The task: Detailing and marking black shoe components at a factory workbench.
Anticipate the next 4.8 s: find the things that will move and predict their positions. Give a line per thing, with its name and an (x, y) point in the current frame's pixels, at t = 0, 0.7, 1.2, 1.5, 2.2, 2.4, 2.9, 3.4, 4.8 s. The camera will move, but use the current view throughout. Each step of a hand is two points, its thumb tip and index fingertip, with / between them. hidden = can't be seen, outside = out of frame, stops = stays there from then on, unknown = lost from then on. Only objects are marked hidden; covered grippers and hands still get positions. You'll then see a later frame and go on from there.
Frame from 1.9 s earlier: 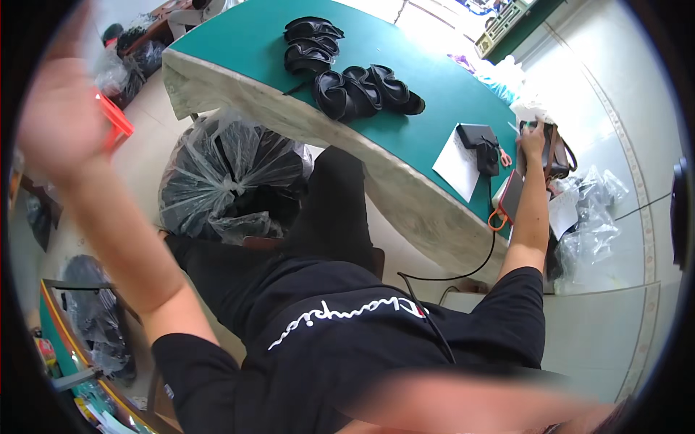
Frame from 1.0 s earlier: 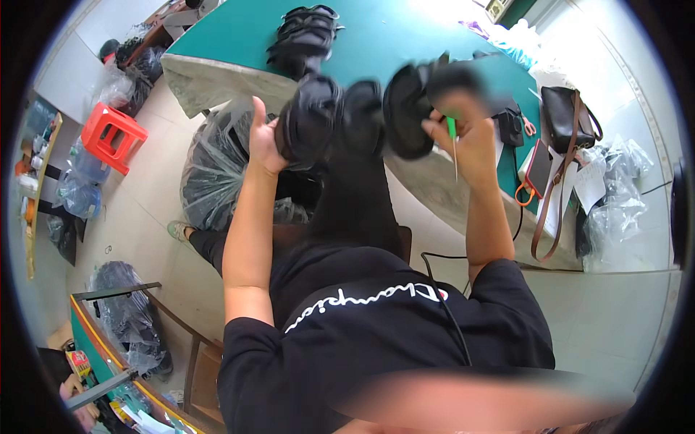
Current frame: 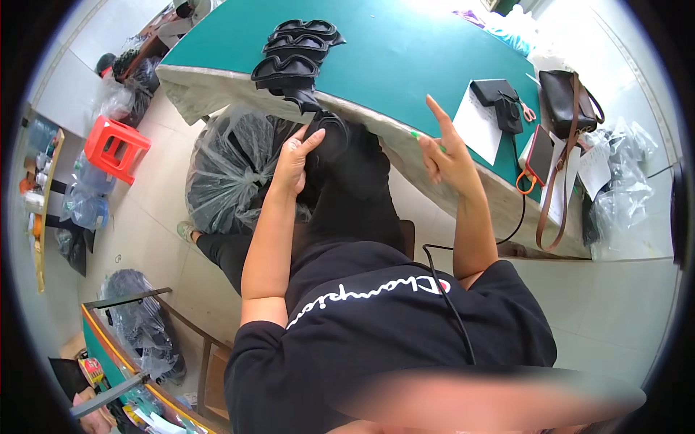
green-handled trimming tool: (419, 138) (328, 107) (355, 59) (409, 68) (539, 112) (517, 107) (387, 97) (372, 97) (390, 98)
small pink-handled scissors: (527, 111) (527, 111) (527, 111) (527, 111) (458, 105) (435, 105) (376, 108) (352, 113) (381, 110)
strip of black rubber goggle-shaped pieces: (333, 141) (333, 153) (354, 140) (334, 145) (346, 143) (346, 143) (344, 145) (346, 143) (341, 154)
left hand: (321, 130)/(325, 122) (328, 137)/(320, 120) (340, 127)/(338, 114) (324, 124)/(325, 121) (334, 127)/(317, 105) (336, 125)/(321, 100) (329, 132)/(317, 106) (325, 138)/(315, 109) (322, 144)/(304, 101)
right hand: (428, 133)/(417, 125) (309, 116)/(326, 104) (324, 66)/(338, 68) (393, 58)/(395, 62) (532, 115)/(540, 110) (553, 104)/(555, 93) (386, 114)/(379, 105) (373, 115)/(371, 111) (392, 111)/(388, 102)

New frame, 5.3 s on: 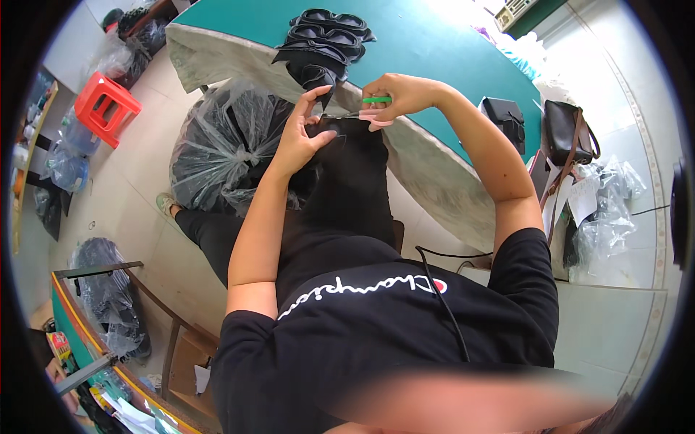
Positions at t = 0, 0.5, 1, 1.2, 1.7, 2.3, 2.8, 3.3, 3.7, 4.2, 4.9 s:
green-handled trimming tool: (377, 100) (415, 68) (328, 66) (329, 23) (356, 127) (454, 155) (408, 152) (404, 161) (439, 178) (582, 157) (402, 147)
small pink-handled scissors: (362, 116) (404, 71) (430, 81) stops
strip of black rubber goggle-shaped pieces: (343, 146) (337, 147) (341, 174) (340, 169) (327, 157) (361, 152) (351, 158) (352, 155) (365, 170) (315, 153) (353, 171)
strip of black rubber goggle-shaped pieces: (323, 46) (323, 46) (315, 50) (308, 41) (347, 17) stops
left hand: (335, 136)/(329, 90) (329, 137)/(310, 88) (326, 158)/(330, 156) (333, 159)/(334, 151) (269, 129)/(314, 123) (316, 153)/(341, 139) (315, 159)/(343, 149) (314, 159)/(340, 149) (307, 157)/(336, 149) (235, 139)/(265, 120) (325, 155)/(347, 159)
right hand: (373, 122)/(371, 112) (408, 83)/(415, 79) (320, 79)/(333, 54) (321, 29)/(332, 22) (343, 135)/(347, 124) (461, 126)/(441, 145) (381, 160)/(375, 161) (372, 172)/(373, 168) (399, 142)/(409, 131) (576, 130)/(570, 123) (368, 157)/(361, 154)

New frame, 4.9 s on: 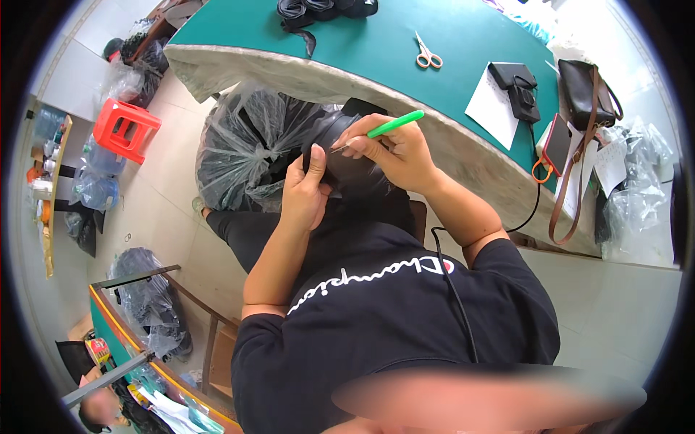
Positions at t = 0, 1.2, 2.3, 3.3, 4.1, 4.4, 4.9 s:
green-handled trimming tool: (389, 127) (451, 101) (455, 107) (433, 146) (425, 179) (439, 178) (463, 169)
strip of black rubber goggle-shaped pieces: (345, 157) (340, 132) (374, 182) (370, 168) (367, 173) (375, 172) (375, 176)
left hand: (314, 145)/(339, 146) (301, 139)/(323, 127) (359, 168)/(368, 163) (368, 176)/(363, 158) (370, 183)/(363, 169) (377, 183)/(370, 166) (353, 170)/(367, 168)
right hand: (354, 142)/(348, 140) (430, 99)/(419, 103) (432, 120)/(437, 124) (411, 156)/(401, 156) (391, 178)/(392, 172) (410, 154)/(407, 153) (432, 154)/(424, 151)

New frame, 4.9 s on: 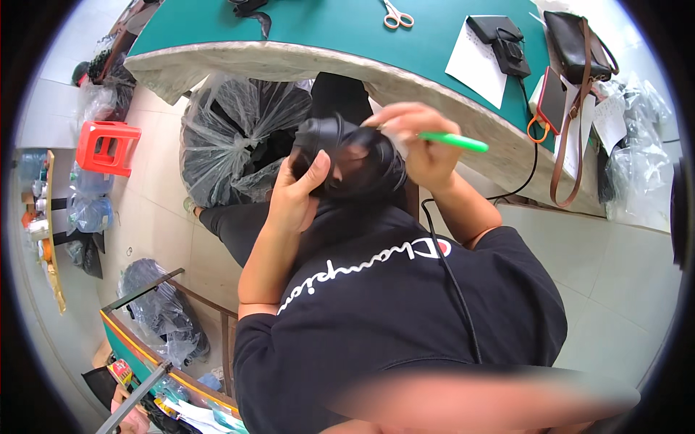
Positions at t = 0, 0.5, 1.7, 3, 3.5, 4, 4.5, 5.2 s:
green-handled trimming tool: (445, 139) (432, 100) (531, 114) (387, 141) (421, 81) (392, 7) (420, 155) (421, 154)
small pink-handled scissors: (395, 15) (395, 15) (395, 15) (395, 15) (395, 15) (394, 19) (378, 154) (386, 154)
strip of black rubber goggle-shaped pieces: (347, 157) (356, 167) (307, 125) (341, 179) (351, 199) (350, 193) (351, 186) (358, 189)
left hand: (320, 155)/(338, 149) (276, 135)/(349, 169) (225, 154)/(252, 159) (335, 171)/(331, 156) (349, 180)/(350, 179) (342, 172)/(345, 167) (341, 164)/(342, 162) (347, 165)/(348, 164)
right hand: (406, 125)/(396, 123) (411, 108)/(393, 111) (523, 77)/(522, 70) (348, 132)/(344, 129) (374, 75)/(372, 67) (398, 18)/(406, 12) (416, 163)/(396, 147) (420, 164)/(405, 149)

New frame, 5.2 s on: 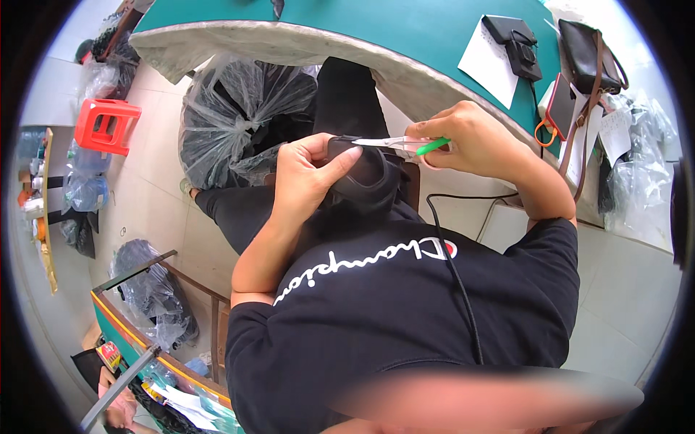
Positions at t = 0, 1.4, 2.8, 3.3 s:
green-handled trimming tool: (431, 146) (420, 151) (431, 161) (431, 162)
strip of black rubber goggle-shaped pieces: (364, 177) (367, 191) (371, 189) (373, 194)
left hand: (355, 151)/(355, 151) (360, 165)/(360, 162) (363, 165)/(361, 165) (366, 174)/(364, 172)
right hand: (429, 156)/(414, 140) (422, 159)/(400, 140) (428, 164)/(412, 140) (430, 169)/(410, 145)

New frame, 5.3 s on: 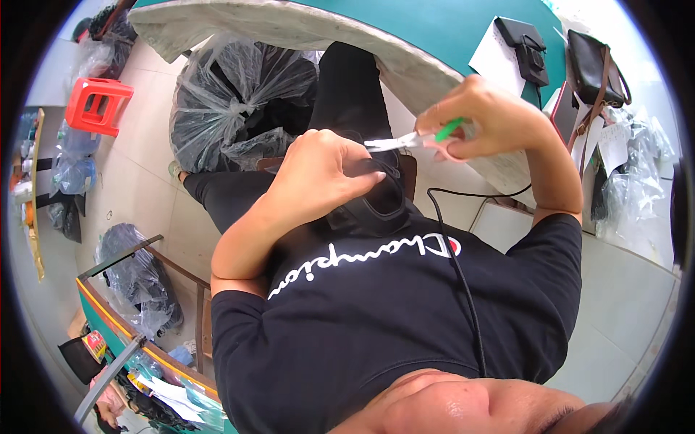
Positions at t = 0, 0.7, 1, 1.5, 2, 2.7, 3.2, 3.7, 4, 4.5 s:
green-handled trimming tool: (448, 129) (448, 154) (463, 142) (466, 16) (364, 101) (399, 77) (429, 72) (401, 128) (571, 110) (442, 94)
small pink-handled scissors: (408, 141) (413, 156) (420, 139) (454, 17) (463, 33) stops
strip of black rubber goggle-shaped pieces: (375, 195) (378, 196) (376, 196) (378, 181) (374, 155) (351, 97) (370, 138) (360, 143) (330, 100) (345, 94)
left hand: (374, 176)/(354, 177) (379, 179)/(366, 174) (378, 180)/(361, 173) (389, 165)/(390, 151) (370, 141)/(363, 102) (312, 121)/(331, 144) (312, 107)/(341, 125) (323, 109)/(347, 126) (259, 95)/(277, 123) (305, 103)/(315, 79)
right hand: (452, 139)/(431, 127) (455, 162)/(430, 145) (465, 149)/(438, 130) (455, 31)/(463, 27) (362, 110)/(347, 115) (389, 59)/(374, 58) (396, 70)/(388, 76) (366, 93)/(368, 82) (562, 74)/(559, 70) (402, 97)/(393, 92)

